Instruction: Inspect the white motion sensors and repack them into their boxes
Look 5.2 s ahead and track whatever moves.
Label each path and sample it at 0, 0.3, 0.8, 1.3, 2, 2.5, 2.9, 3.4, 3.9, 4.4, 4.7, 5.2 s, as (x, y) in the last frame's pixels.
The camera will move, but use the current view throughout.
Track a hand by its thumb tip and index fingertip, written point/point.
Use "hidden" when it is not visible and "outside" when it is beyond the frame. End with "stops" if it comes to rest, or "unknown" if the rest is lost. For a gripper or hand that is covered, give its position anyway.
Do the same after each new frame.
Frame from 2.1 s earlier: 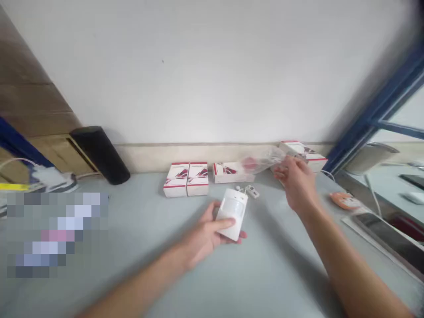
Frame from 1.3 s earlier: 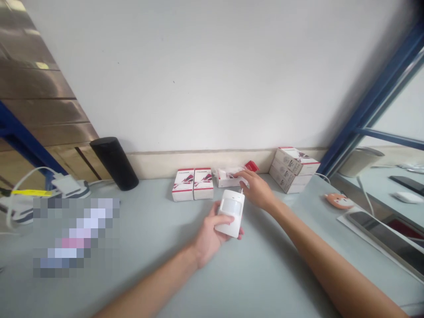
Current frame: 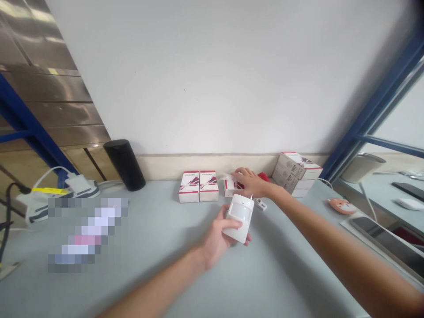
white motion sensor: (238, 218) (238, 218) (238, 219) (235, 214) (231, 208) (240, 228) (238, 223) (239, 224) (235, 220) (227, 209) (227, 208) (223, 205)
clear plastic bag: (229, 178) (233, 176) hidden hidden hidden hidden hidden hidden hidden hidden (242, 172) (246, 179)
left hand: (241, 225)/(237, 209) (240, 225)/(238, 210) (240, 225)/(239, 210) (237, 215)/(237, 203) (225, 201)/(232, 196) (233, 213)/(248, 226) (230, 213)/(244, 218) (230, 214)/(244, 215) (228, 210)/(240, 213) (220, 204)/(233, 204) (221, 204)/(231, 202) (217, 201)/(227, 199)
right hand: (232, 192)/(229, 175) (237, 177)/(238, 178) (239, 175)/(232, 172) (249, 167)/(239, 168) (244, 182)/(243, 192) (305, 151)/(298, 152) (305, 147)/(298, 150) (306, 149)/(306, 151) unknown

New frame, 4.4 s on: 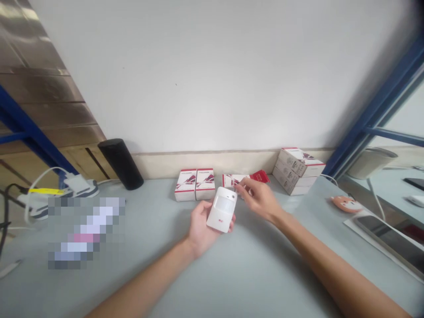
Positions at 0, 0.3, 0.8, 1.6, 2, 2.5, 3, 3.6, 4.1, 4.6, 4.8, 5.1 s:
white motion sensor: (222, 209) (221, 208) (218, 206) (220, 205) (221, 205) (222, 205) (221, 201) (231, 199) (230, 199) (230, 203) (220, 195) (220, 195)
clear plastic bag: hidden (240, 171) (243, 177) (235, 179) (228, 182) (224, 180) (224, 178) (232, 195) (231, 197) (230, 205) (222, 197) (220, 195)
left hand: (215, 204)/(228, 205) (215, 204)/(226, 202) (212, 201)/(222, 199) (212, 200)/(225, 199) (214, 200)/(222, 191) (215, 199)/(217, 193) (218, 194)/(220, 189) (229, 207)/(226, 191) (234, 215)/(229, 193) (236, 216)/(230, 198) (222, 196)/(224, 191) (213, 189)/(215, 185)
right hand: (238, 187)/(239, 193) (246, 169)/(246, 167) (264, 172)/(259, 172) (258, 174)/(253, 174) (249, 180)/(244, 172) (229, 200)/(221, 199) (229, 190)/(229, 188) (237, 213)/(235, 209) (239, 210)/(237, 212) (235, 226)/(231, 218) (237, 215)/(237, 214) (238, 197)/(245, 203)

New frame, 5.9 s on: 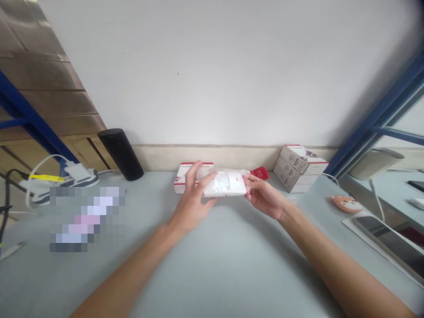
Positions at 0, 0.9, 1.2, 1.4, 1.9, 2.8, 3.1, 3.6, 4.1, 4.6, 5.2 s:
white motion sensor: (224, 185) (221, 190) (219, 181) (219, 184) (209, 209) (316, 139) (264, 152) (226, 184) (220, 190) (215, 194) hidden
clear plastic bag: (224, 183) (221, 190) (219, 181) (219, 184) (209, 209) (319, 137) (266, 150) (226, 182) (220, 188) (215, 193) hidden
white and red cardboard box: (246, 174) (246, 174) (246, 174) (246, 174) (246, 174) (256, 171) (233, 207) (215, 217) (215, 218) (216, 205) (210, 210)
white mounting bracket: (256, 196) (256, 196) (256, 196) (256, 196) (256, 196) (256, 196) hidden hidden hidden (255, 195) (216, 193)
left hand: (216, 194)/(214, 173) (209, 180)/(224, 179) (218, 188)/(218, 193) (210, 178)/(215, 192) (212, 180)/(215, 194) (254, 163)/(249, 159) (219, 177)/(231, 185) (205, 186)/(228, 205) (204, 188)/(225, 197) (202, 189)/(212, 184) (202, 191)/(217, 192)
right hand: (240, 183)/(245, 182) (236, 179)/(242, 189) (236, 182)/(243, 188) (238, 176)/(243, 187) (212, 239)/(214, 186) (298, 147)/(344, 129) (253, 175)/(283, 134) (233, 195)/(227, 175) (235, 200)/(226, 191) (256, 199)/(257, 194) (221, 196)/(213, 197)

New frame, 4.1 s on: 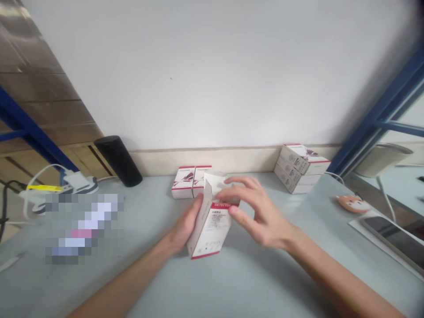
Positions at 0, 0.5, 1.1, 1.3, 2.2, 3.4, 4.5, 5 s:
white and red cardboard box: (210, 225) (211, 211) (208, 216) (206, 216) (206, 206) (212, 213) (214, 216) (211, 217)
white mounting bracket: hidden (255, 197) (210, 200) (206, 203) (202, 197) (210, 217) hidden hidden
left hand: (200, 193)/(222, 202) (198, 194)/(209, 188) (198, 197)/(214, 197) (196, 196)/(212, 198) (208, 206)/(198, 189) (224, 224)/(215, 197) (215, 212)/(206, 199) (207, 200)/(203, 200)
right hand: (231, 206)/(221, 197) (256, 202)/(257, 197) (217, 202)/(208, 203) (218, 198)/(207, 203) (245, 196)/(244, 196) (239, 215)/(204, 197) (226, 203)/(225, 199) (223, 219)/(219, 197)

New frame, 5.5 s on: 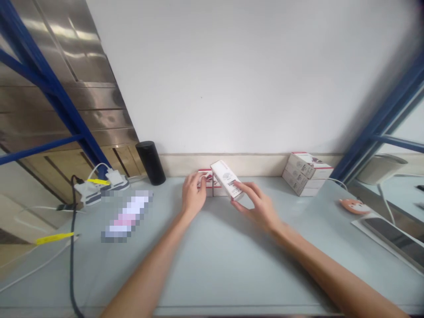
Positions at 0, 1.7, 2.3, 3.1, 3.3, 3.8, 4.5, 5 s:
white and red cardboard box: (227, 179) (207, 172) stops
white and red cardboard box: (302, 162) (281, 159) (250, 195) (258, 207) (257, 215) (244, 205) (244, 202) (239, 189)
white motion sensor: hidden hidden hidden hidden hidden (242, 204) (245, 199) (285, 172)
clear plastic bag: hidden hidden hidden hidden hidden (242, 204) (246, 199) (283, 173)
left hand: (205, 177)/(206, 175) (219, 188)/(211, 170) (243, 208)/(238, 182) (253, 221)/(253, 193) (253, 225)/(263, 216) (249, 214)/(249, 200) (245, 210)/(246, 199) (243, 196)/(231, 174)
right hand: (235, 201)/(233, 183) (297, 163)/(290, 164) (261, 197)/(258, 177) (273, 188)/(264, 188) (256, 191)/(250, 197) (257, 213)/(252, 209) (251, 197)/(252, 195) (306, 163)/(302, 168)

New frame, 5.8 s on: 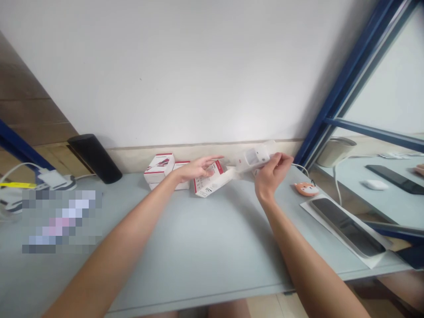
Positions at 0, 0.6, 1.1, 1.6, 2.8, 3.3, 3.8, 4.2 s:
white motion sensor: (252, 157) (230, 169) (199, 191) (197, 202) (191, 203) (193, 208) (197, 214) (195, 211)
clear plastic bag: (254, 156) (230, 169) (202, 188) (202, 194) (211, 175) stops
left hand: (214, 177)/(223, 159) (212, 175)/(215, 169) (194, 198)/(199, 189) (189, 200)/(205, 193) (183, 196)/(203, 194) (186, 199)/(204, 205) (191, 203)/(208, 214) (190, 200)/(205, 213)
right hand: (280, 154)/(276, 158) (247, 159)/(245, 164) (215, 179)/(211, 182) (207, 173)/(206, 181) (198, 179)/(198, 188) (217, 163)/(216, 169) (255, 145)/(254, 147) (268, 140)/(265, 147)

